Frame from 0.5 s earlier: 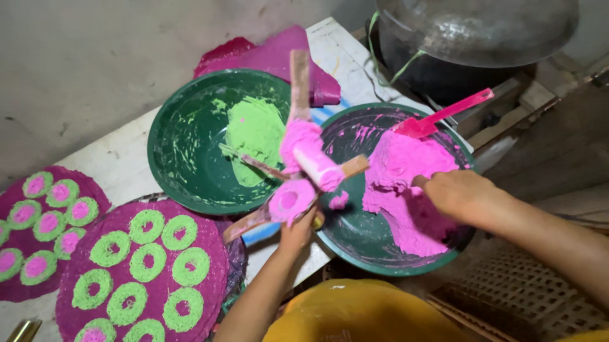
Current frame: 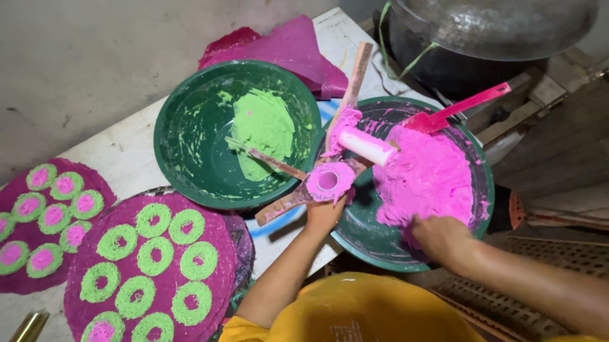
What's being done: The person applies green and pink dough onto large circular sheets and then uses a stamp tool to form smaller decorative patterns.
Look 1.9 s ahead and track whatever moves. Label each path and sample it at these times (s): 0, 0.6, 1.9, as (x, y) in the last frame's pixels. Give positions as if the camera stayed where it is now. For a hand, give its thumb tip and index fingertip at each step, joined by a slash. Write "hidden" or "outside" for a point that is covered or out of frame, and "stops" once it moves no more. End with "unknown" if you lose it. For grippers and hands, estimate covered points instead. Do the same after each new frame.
wooden dough press with white plunger: (331, 171) (301, 198) (3, 326)
small dough-covered spoon: (409, 231) (349, 196) outside
left hand: (347, 191)/(343, 179) (307, 213)/(289, 174) (20, 329)/outside
right hand: (422, 232)/(420, 216) (382, 189)/(371, 192) outside/(71, 336)

